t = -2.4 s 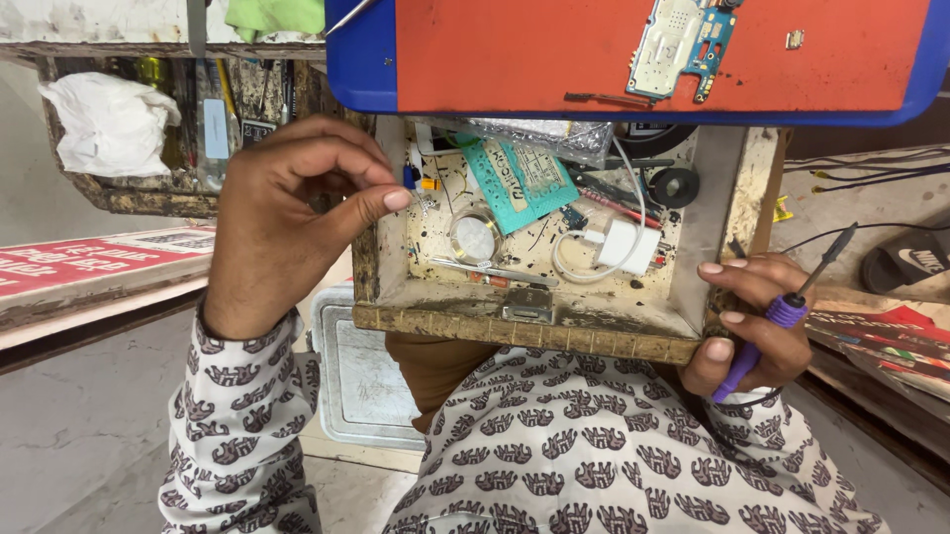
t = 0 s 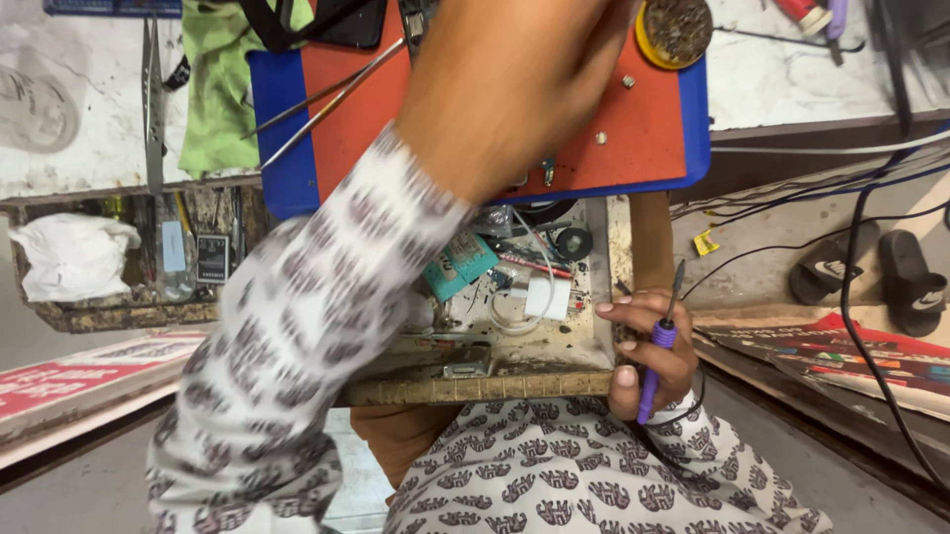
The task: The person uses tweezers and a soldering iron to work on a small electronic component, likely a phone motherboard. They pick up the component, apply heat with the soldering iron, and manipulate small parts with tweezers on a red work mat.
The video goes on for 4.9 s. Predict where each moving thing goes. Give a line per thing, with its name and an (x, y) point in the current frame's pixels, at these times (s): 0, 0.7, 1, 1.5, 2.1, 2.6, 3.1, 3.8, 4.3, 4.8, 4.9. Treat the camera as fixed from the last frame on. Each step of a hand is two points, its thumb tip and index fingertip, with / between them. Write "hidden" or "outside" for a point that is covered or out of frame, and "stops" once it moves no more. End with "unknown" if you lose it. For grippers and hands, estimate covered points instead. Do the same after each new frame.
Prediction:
purple soldering iron: (662, 338) (666, 345) (664, 342) (665, 346) (664, 343) (664, 341) (662, 342) (682, 343) (754, 279) (687, 312) (675, 322)
teal plastic packet: (459, 261) (443, 258) (438, 257) (451, 264) (453, 223) (461, 231) (454, 238) (446, 255) stops
white charger with cable: (546, 298) (546, 298) (546, 298) (546, 298) (546, 298) (546, 298) (554, 294) (483, 288) stops
left hand: (621, 23)/(609, 12) (375, 308)/(398, 290) (373, 320)/(393, 296) (388, 299)/(432, 261) (397, 240)/(409, 209) (420, 242)/(404, 216) (485, 325)/(568, 315) (258, 247)/(257, 244) (254, 226)/(235, 200) (259, 267)/(272, 237) (265, 273)/(278, 241)
right hand: (624, 359)/(634, 342) (621, 368)/(638, 350) (619, 365)/(635, 349) (620, 371)/(637, 352) (620, 368)/(637, 350) (620, 368)/(637, 347) (619, 368)/(636, 347) (616, 365)/(654, 347) (665, 299)/(730, 282) (620, 355)/(666, 332) (615, 359)/(655, 335)

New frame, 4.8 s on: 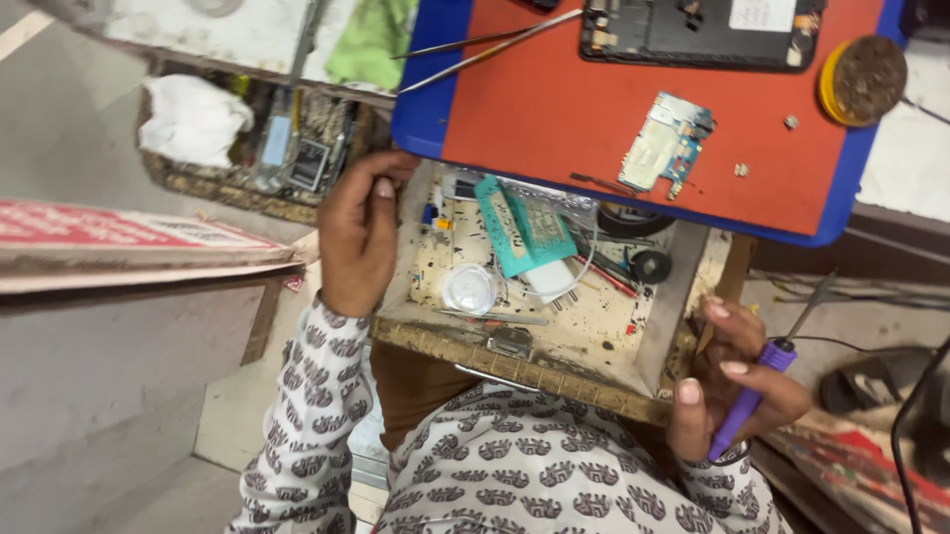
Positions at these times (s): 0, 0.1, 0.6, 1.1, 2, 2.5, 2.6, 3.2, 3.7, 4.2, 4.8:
purple soldering iron: (773, 360) (756, 366) (731, 362) (752, 359) outside outside outside outside outside outside outside
left hand: (384, 182)/(405, 159) (386, 189)/(409, 165) (398, 212)/(431, 175) (454, 312)/(474, 319) (770, 127)/(770, 87) (767, 70)/(718, 58) (763, 76)/(723, 62) (749, 77)/(722, 61) (750, 76)/(725, 63) (751, 112)/(763, 66) (766, 50)/(784, 23)
right hand: (687, 379)/(744, 372) (679, 382)/(730, 372) (671, 382)/(706, 371) (694, 384)/(728, 367) outside outside outside outside outside outside outside

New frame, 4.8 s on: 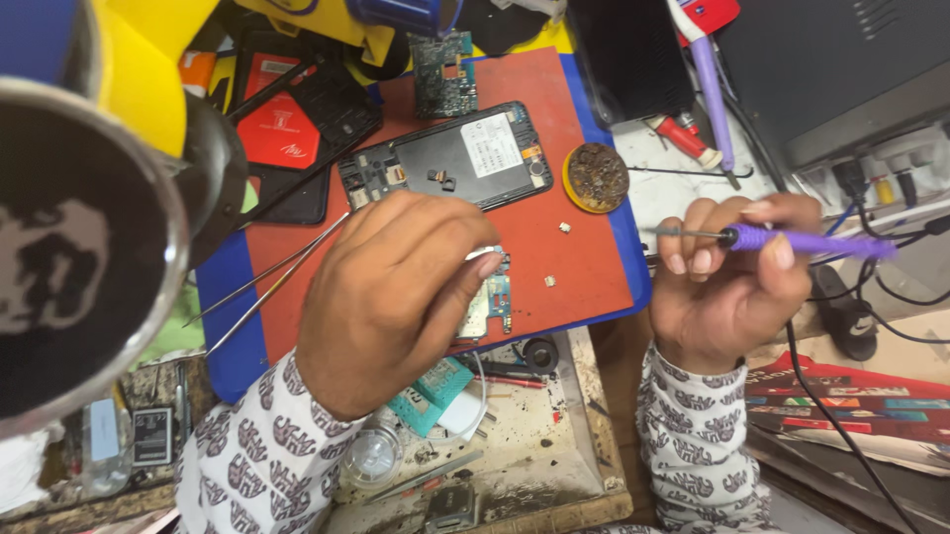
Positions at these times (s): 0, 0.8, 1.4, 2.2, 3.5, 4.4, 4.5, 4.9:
purple soldering iron: (764, 239) (608, 298) (605, 325) (629, 317) (595, 343) (610, 333) (610, 331) (605, 317)
blue phone circuit board with silver shield: (481, 297) (495, 294) (502, 304) (503, 299) (504, 309) (505, 307) (501, 306) (497, 312)
small metal charging connector: (549, 280) (548, 298) (546, 311) (564, 321) (547, 332) (544, 322) (541, 321) (531, 306)
left hand: (486, 263)/(484, 242) (494, 361)/(497, 287) (499, 370)/(496, 300) (529, 362)/(530, 333) (499, 408)/(492, 340) (477, 373)/(507, 335) (474, 374)/(505, 335) (498, 379)/(506, 322)
right hand: (782, 247)/(744, 236) (579, 299)/(556, 273) (543, 323)/(554, 308) (559, 329)/(590, 307) (533, 346)/(546, 337) (543, 342)/(558, 325) (546, 340)/(561, 323) (541, 329)/(559, 302)

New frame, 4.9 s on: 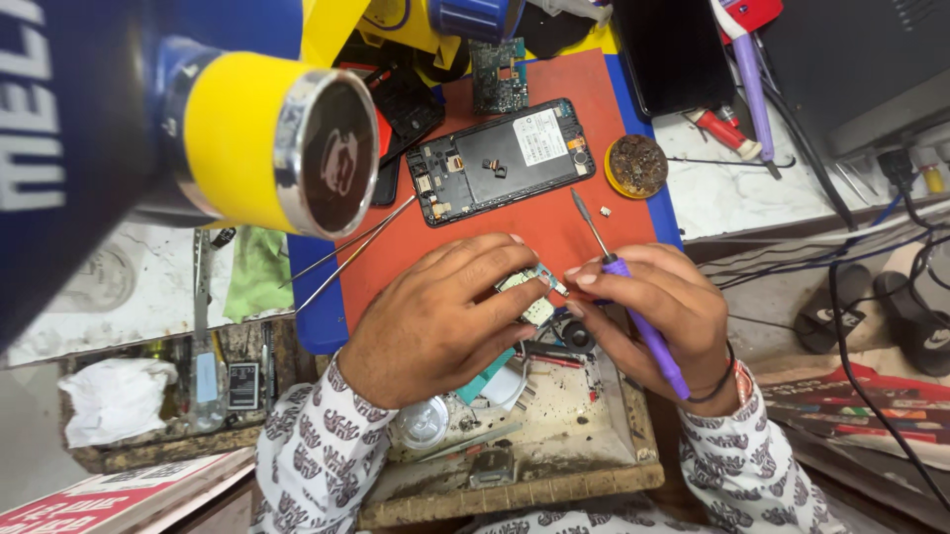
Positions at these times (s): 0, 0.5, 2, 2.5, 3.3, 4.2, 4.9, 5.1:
purple soldering iron: (628, 291) (635, 279) (619, 269) stops
small metal charging connector: (563, 289) (565, 268) (554, 270) stops
left hand: (529, 338)/(540, 288) (550, 323)/(551, 265) (554, 336)/(542, 280) (554, 339)/(547, 270) (554, 342)/(539, 278) (551, 344)/(547, 272) (549, 346)/(543, 280) (548, 344)/(538, 283)
right hand: (570, 301)/(587, 273) (577, 287)/(589, 258) (563, 277)/(572, 251) stops

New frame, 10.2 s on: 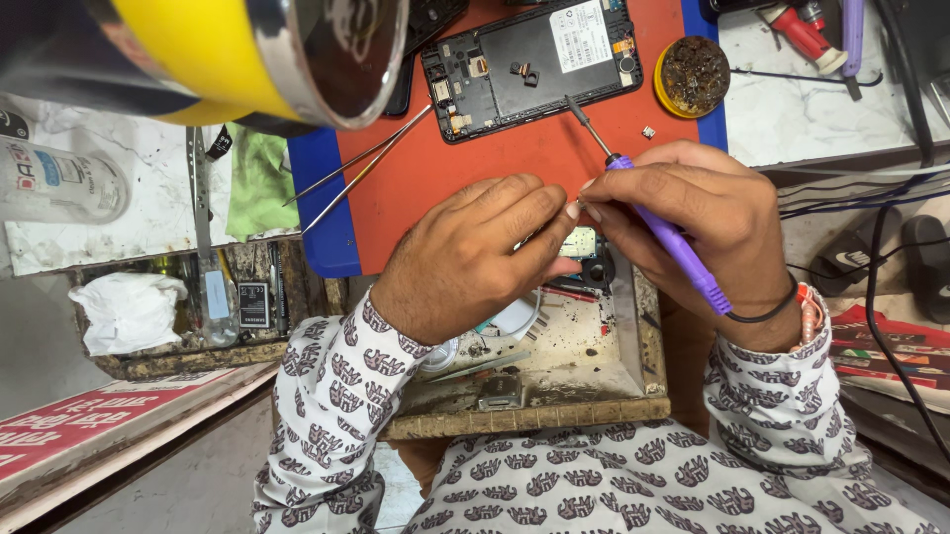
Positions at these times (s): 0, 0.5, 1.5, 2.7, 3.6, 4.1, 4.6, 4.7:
purple soldering iron: (647, 205) (650, 203) (768, 247) (745, 246) stops
right hand: (580, 210)/(593, 188) (580, 204)/(594, 181) (703, 221)/(706, 205) (672, 220)/(677, 210) stops

